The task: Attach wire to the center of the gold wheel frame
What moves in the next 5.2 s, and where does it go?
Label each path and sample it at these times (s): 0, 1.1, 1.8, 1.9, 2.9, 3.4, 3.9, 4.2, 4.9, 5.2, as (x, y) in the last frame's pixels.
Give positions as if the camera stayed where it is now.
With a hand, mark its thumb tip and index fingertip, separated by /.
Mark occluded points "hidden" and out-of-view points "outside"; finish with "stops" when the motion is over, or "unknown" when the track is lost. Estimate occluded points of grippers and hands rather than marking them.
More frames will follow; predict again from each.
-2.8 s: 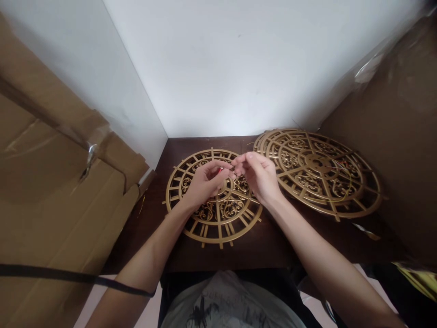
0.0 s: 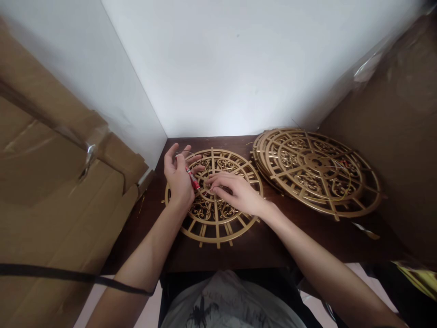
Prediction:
red laser pointer: (193, 179) (193, 179) (201, 173) (203, 173) (205, 172) (202, 170) (202, 170) (209, 176) (220, 171) (220, 171)
left hand: (183, 151)/(180, 147) (185, 155)/(181, 150) (219, 166)/(212, 156) (222, 169)/(215, 158) (223, 169)/(218, 159) (220, 165)/(213, 155) (220, 165)/(214, 156) (213, 162)/(216, 160) (228, 172)/(223, 164) (227, 172)/(225, 164)
right hand: (214, 189)/(209, 195) (217, 186)/(214, 190) (223, 169)/(223, 179) (223, 169)/(223, 178) (220, 173)/(221, 178) (219, 175)/(217, 179) (223, 171)/(223, 173) (226, 168)/(226, 170) (228, 167)/(227, 166) (227, 167)/(226, 166)

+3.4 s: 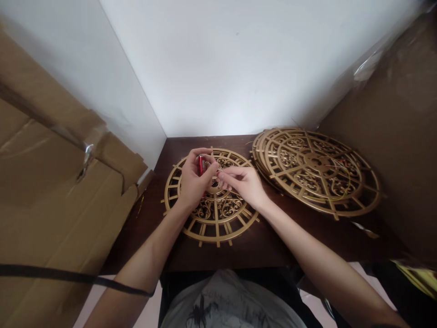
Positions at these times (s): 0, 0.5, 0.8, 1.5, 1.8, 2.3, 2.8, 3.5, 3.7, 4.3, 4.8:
red laser pointer: (201, 169) (202, 170) (208, 175) (220, 171) (219, 170) (220, 170) (219, 170) (206, 187) stops
left hand: (219, 165)/(212, 154) (220, 164)/(214, 156) (213, 162)/(216, 160) (227, 172)/(223, 164) (227, 171)/(224, 164) (227, 171)/(225, 165) (226, 171)/(225, 167) (213, 161)/(208, 162) (209, 160)/(204, 161) stops
right hand: (219, 175)/(216, 179) (223, 171)/(223, 172) (225, 168)/(226, 170) (227, 167)/(226, 165) (227, 167)/(226, 166) (226, 167)/(226, 168) (227, 168)/(226, 167) (218, 177)/(218, 175) (211, 191)/(211, 192) (209, 200)/(213, 204) (210, 197)/(218, 205)

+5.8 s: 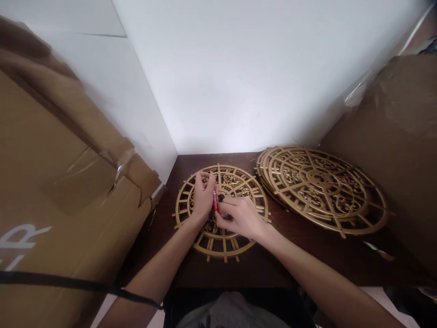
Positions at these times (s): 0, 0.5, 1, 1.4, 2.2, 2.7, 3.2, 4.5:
red laser pointer: (216, 200) (212, 198) (210, 198) (208, 194) (207, 195) (208, 195) (214, 197) (204, 188)
thin gold wire: hidden hidden hidden hidden hidden (216, 181) (209, 162) hidden
left hand: (215, 176)/(210, 177) (215, 174)/(210, 177) (216, 174)/(212, 178) (209, 173)/(206, 176) (208, 172)/(207, 175) (209, 172)/(207, 174) (219, 173)/(217, 175) (205, 172)/(199, 169)
right hand: (220, 211)/(227, 219) (230, 190)/(230, 194) (233, 201)/(227, 204) (231, 202)/(218, 205) (221, 206)/(210, 206) (225, 190)/(223, 187) (232, 184)/(233, 178) (236, 180)/(235, 178)

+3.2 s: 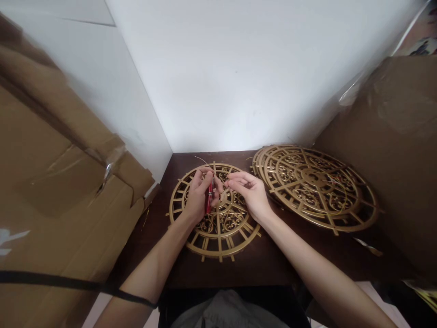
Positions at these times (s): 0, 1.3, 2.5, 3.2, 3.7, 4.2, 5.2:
red laser pointer: (210, 197) (199, 187) (202, 190) (202, 190) (202, 188) (214, 202) (212, 187)
left hand: (214, 173)/(213, 175) (200, 171)/(194, 168) (219, 178)/(211, 166) (214, 175)/(209, 170) (202, 170)/(202, 165) (220, 189)/(229, 191) (225, 183)/(220, 176)
right hand: (228, 183)/(229, 178) (232, 179)/(231, 177) (230, 188)/(229, 189) (222, 199)/(218, 204) (221, 199)/(218, 203) (229, 181)/(229, 184) (224, 188)/(225, 190)

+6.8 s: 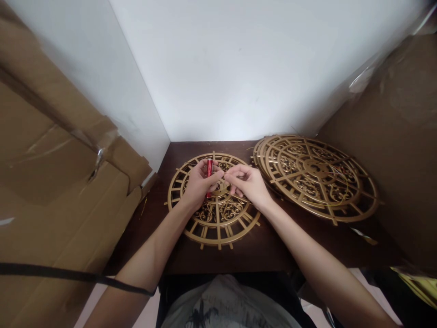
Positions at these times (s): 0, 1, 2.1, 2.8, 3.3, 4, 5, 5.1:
red laser pointer: (209, 177) (209, 177) (209, 177) (209, 177) (211, 180) (218, 170) stops
left hand: (226, 173)/(218, 165) (223, 171)/(216, 165) (222, 170)/(216, 166) (213, 160)/(217, 163) (219, 163)/(224, 167) (224, 171)/(226, 163) (226, 173)/(226, 168) (226, 173)/(226, 167)
right hand: (224, 176)/(226, 177) (226, 174)/(227, 176) (224, 175)/(224, 177) (225, 171)/(226, 175) (227, 165)/(226, 169) (226, 168)/(225, 172) stops

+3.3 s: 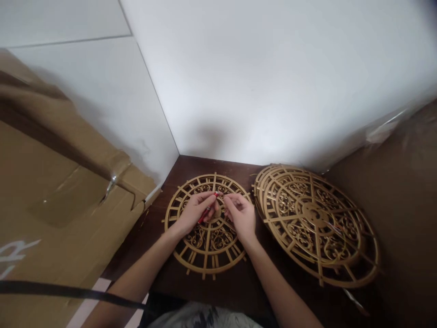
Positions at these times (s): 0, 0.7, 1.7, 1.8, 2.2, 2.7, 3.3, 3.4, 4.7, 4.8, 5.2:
red laser pointer: (208, 209) (216, 200) (219, 202) (219, 202) (219, 203) (220, 203) (204, 209) (203, 209) (206, 206) stops
left hand: (217, 195)/(223, 196) (220, 204)/(226, 193) (222, 206)/(225, 199) (222, 206)/(224, 198) (223, 207)/(224, 200) (223, 207)/(224, 201) (213, 194)/(213, 190) (211, 193)/(211, 189) (210, 189)/(205, 188) stops
right hand: (225, 197)/(224, 198) (223, 201)/(223, 201) (225, 202)/(224, 203) (224, 203)/(224, 204) (224, 204)/(225, 206) (224, 204)/(224, 205) (228, 205)/(227, 199) (226, 208)/(225, 200) (208, 225)/(208, 229) stops

